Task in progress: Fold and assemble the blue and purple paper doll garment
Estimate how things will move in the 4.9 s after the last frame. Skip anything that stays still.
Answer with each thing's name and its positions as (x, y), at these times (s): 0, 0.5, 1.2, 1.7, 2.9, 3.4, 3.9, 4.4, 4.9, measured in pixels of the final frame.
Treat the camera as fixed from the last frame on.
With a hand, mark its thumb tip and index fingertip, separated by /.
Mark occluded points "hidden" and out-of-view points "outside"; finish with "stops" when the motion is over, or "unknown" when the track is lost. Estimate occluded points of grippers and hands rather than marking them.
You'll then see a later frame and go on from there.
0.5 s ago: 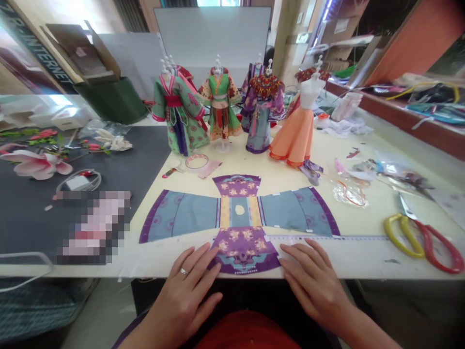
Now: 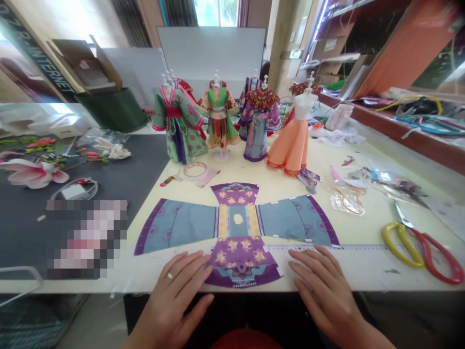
blue and purple doll garment: (238, 222) (238, 222) (238, 222) (238, 221) (295, 146) (226, 239) (222, 240) (221, 240) (214, 238)
left hand: (204, 290)/(214, 269) (228, 213)/(224, 221) (237, 202)/(242, 204) (243, 201)/(241, 202) (263, 114)/(259, 120) (194, 198)/(197, 202) (169, 196)/(179, 197) (191, 198)/(183, 204) (181, 190)/(177, 200)
right hand: (302, 278)/(288, 267) (305, 279)/(292, 269) (256, 245)/(249, 246) (242, 238)/(243, 242) (336, 157)/(328, 153) (190, 268)/(178, 264) (185, 274)/(176, 273) (180, 280)/(172, 278) (221, 265)/(210, 252)

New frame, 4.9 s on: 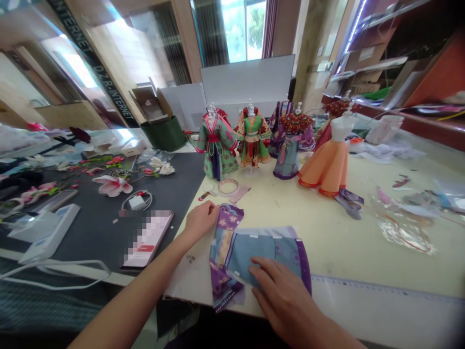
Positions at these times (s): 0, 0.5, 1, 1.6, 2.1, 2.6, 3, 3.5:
left hand: (218, 206)/(214, 214) (226, 208)/(222, 212) (232, 204)/(232, 209) (236, 206)/(234, 210) (234, 206)/(236, 206) (232, 206)/(235, 205) (232, 205)/(234, 205) (227, 202)/(228, 202)
right hand: (261, 287)/(249, 271) (280, 286)/(267, 272) (246, 210)/(244, 204) (238, 204)/(240, 208) (236, 204)/(237, 208) (235, 206)/(235, 209) (235, 206)/(235, 210) (239, 196)/(235, 198)

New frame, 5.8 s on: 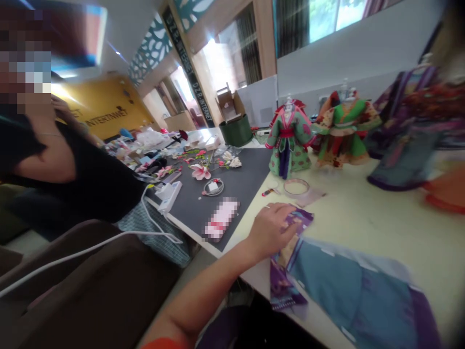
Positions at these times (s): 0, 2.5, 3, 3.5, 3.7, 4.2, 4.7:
blue and purple doll garment: (334, 286) (331, 283) (331, 283) (331, 283) (328, 281) (326, 273) (324, 270)
left hand: (300, 224)/(300, 211) (297, 283)/(301, 273) (295, 278)/(301, 271) (282, 242)/(283, 236) (286, 230)/(280, 227) (283, 227)/(283, 231) (281, 228)/(281, 231)

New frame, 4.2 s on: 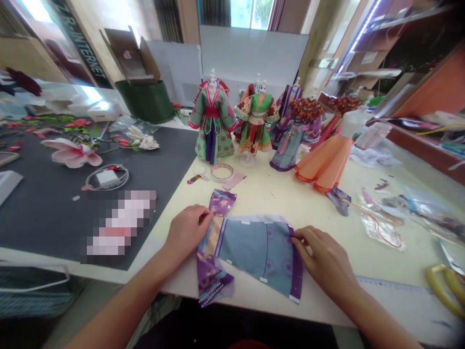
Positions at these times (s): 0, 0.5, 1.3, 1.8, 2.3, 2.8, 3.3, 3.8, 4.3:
blue and purple doll garment: (247, 246) (245, 244) (246, 238) (242, 239) (243, 221) (247, 239) (244, 238) stops
left hand: (211, 215)/(211, 219) (208, 217)/(209, 219) (208, 216)/(208, 217) (215, 203)/(209, 201) (201, 199)/(207, 192) (228, 231)/(236, 224) (221, 235)/(226, 235) (215, 236)/(219, 234) (212, 249)/(220, 240)
right hand: (297, 238)/(296, 239) (294, 227)/(292, 227) (291, 216)/(286, 215) (283, 220)/(278, 206) (282, 221)/(275, 207) (285, 222)/(280, 204) (287, 221)/(283, 204) (287, 221)/(284, 205) (289, 228)/(285, 210)

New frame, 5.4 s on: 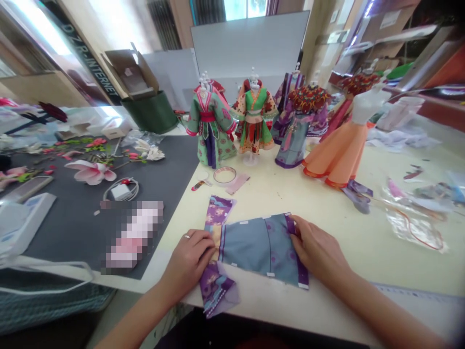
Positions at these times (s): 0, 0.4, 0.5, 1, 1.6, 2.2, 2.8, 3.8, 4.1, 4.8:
blue and purple doll garment: (248, 245) (270, 264) (270, 265) (272, 262) (270, 262) (271, 261) (272, 261) (271, 266) (271, 265) (269, 269)
left hand: (214, 248)/(217, 250) (232, 266)/(236, 270) (233, 266)/(237, 270) (236, 265)/(241, 265) (242, 274)/(244, 271) (246, 282)/(247, 284) (246, 273)/(246, 284) (246, 272)/(252, 273) (248, 270)/(250, 272) (248, 271)/(248, 273)
right hand: (298, 235)/(290, 221) (321, 244)/(312, 229) (323, 245)/(315, 230) (325, 243)/(317, 232) (323, 245)/(317, 231) (321, 259)/(314, 236) (323, 250)/(315, 237) (323, 261)/(313, 246) (322, 262)/(311, 247) (323, 270)/(310, 251)

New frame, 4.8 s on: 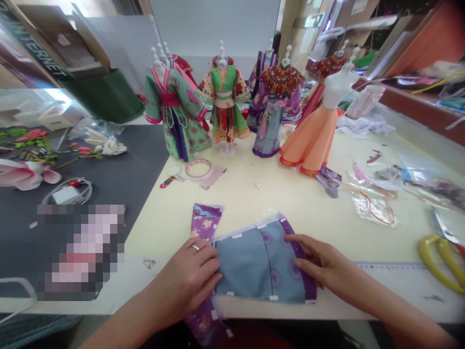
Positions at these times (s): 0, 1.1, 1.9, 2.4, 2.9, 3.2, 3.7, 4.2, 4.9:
blue and purple doll garment: (243, 265) (241, 264) (240, 264) (240, 264) (240, 264) (240, 265) (243, 263) (246, 271) (251, 276)
left hand: (220, 272)/(222, 272) (255, 223)/(255, 226) (260, 220)/(255, 223) (259, 221)/(256, 223) (260, 219)/(256, 222) (258, 211)/(259, 215) (256, 205)/(255, 209) (266, 225)/(269, 229) (270, 228)/(277, 229)
right hand: (295, 258)/(284, 240) (280, 246)/(271, 243) (264, 251)/(256, 247) (264, 251)/(256, 247) (264, 252)/(256, 249) (264, 254)/(256, 250) (272, 241)/(261, 240) (276, 229)/(271, 230) (277, 225)/(276, 233)

